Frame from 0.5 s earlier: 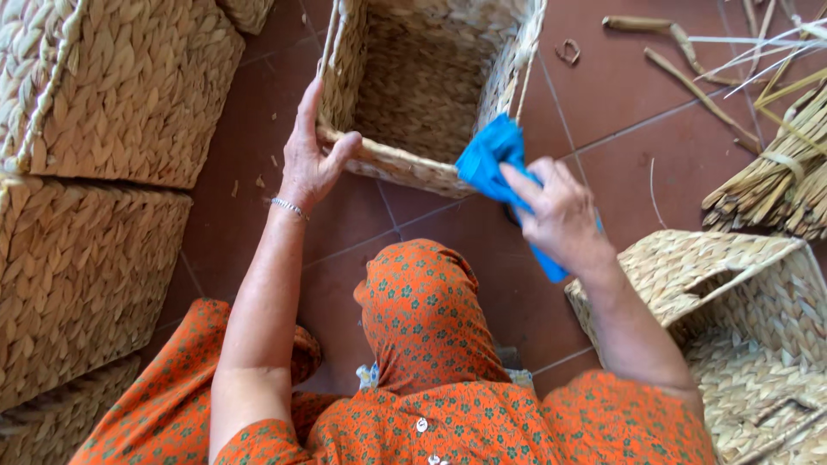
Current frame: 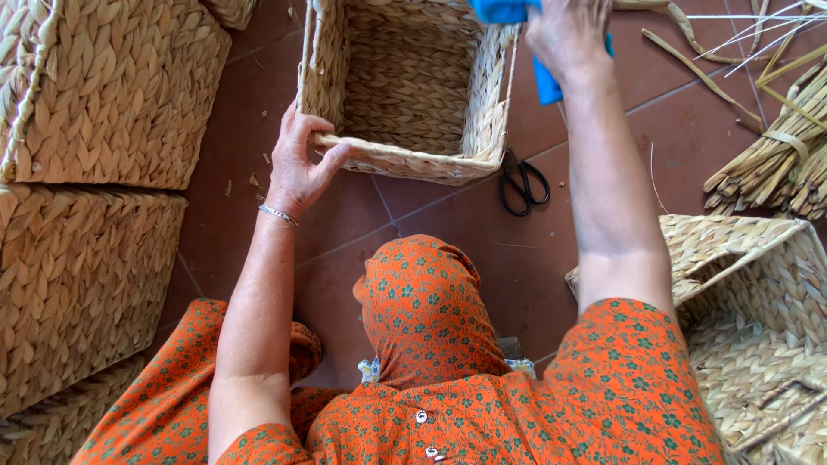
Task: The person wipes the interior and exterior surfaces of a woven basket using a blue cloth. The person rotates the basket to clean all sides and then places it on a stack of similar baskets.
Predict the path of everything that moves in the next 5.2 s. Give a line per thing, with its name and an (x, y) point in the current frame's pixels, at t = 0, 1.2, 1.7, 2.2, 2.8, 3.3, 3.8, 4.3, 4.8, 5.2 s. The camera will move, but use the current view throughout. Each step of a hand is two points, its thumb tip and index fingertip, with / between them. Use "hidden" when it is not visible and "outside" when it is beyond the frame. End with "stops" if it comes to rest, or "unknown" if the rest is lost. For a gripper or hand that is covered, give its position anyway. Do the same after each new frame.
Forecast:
woven rectangular basket: (407, 75) (397, 81) (395, 73) (407, 57) (382, 52) (386, 51) (382, 51) (381, 42) (390, 55) (383, 37)
blue cloth: (527, 23) (488, 96) (411, 167) (435, 147) (504, 24) (435, 96) (440, 97) (400, 122) (506, 60) (391, 143)
left hand: (350, 144)/(327, 127) (403, 192)/(379, 143) (382, 182)/(378, 143) (320, 103)/(315, 38) (364, 152)/(353, 141) (368, 153)/(360, 122) (379, 136)/(372, 129) (373, 136)/(369, 132) (369, 160)/(363, 110) (363, 147)/(357, 124)
right hand: (539, 14)/(529, 6) (513, 103)/(496, 75) (438, 189)/(414, 163) (457, 158)/(448, 114) (515, 34)/outside (455, 118)/(442, 76) (444, 119)/(440, 72) (426, 137)/(409, 99) (509, 83)/(514, 35) (417, 158)/(390, 126)

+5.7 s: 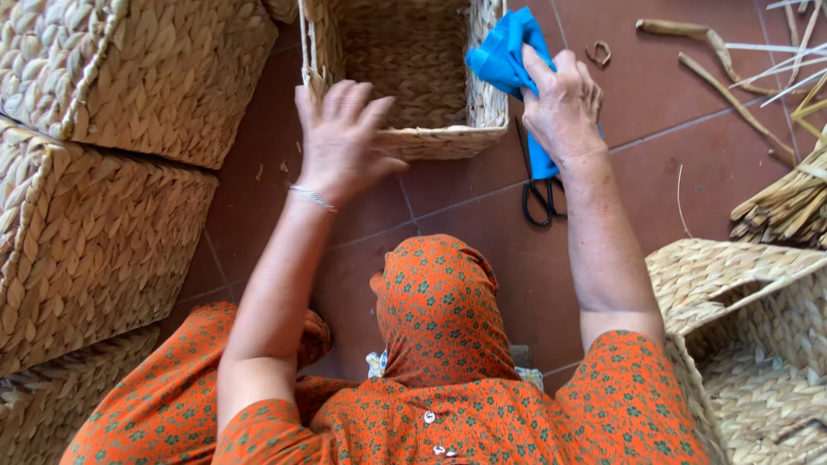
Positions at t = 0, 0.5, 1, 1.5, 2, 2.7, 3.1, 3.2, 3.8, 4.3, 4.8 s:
woven rectangular basket: (403, 62) (418, 68) (429, 77) (432, 75) (431, 79) (433, 71) (429, 70) (433, 70) (388, 75) (425, 72) (417, 75)
blue cloth: (519, 71) (530, 109) (499, 135) (573, 110) (571, 112) (569, 113) (570, 107) (573, 110) (492, 43) (363, 92) (398, 102)
left hand: (401, 160)/(386, 106) (431, 169)/(412, 144) (430, 183)/(415, 137) (465, 168)/(462, 148) (478, 148)/(484, 134) (481, 140)/(485, 133) (494, 140)/(489, 137) (493, 141)/(486, 136) (349, 141)/(346, 118) (308, 106)/(310, 84) (307, 109)/(309, 86)
right hand: (526, 89)/(520, 46) (525, 129)/(539, 84) (509, 149)/(509, 109) (576, 107)/(604, 80) (569, 110)/(595, 84) (567, 110)/(595, 81) (569, 107)/(595, 79) (570, 106)/(589, 81) (501, 75)/(509, 31) (351, 72)/(356, 56) (373, 86)/(376, 85)

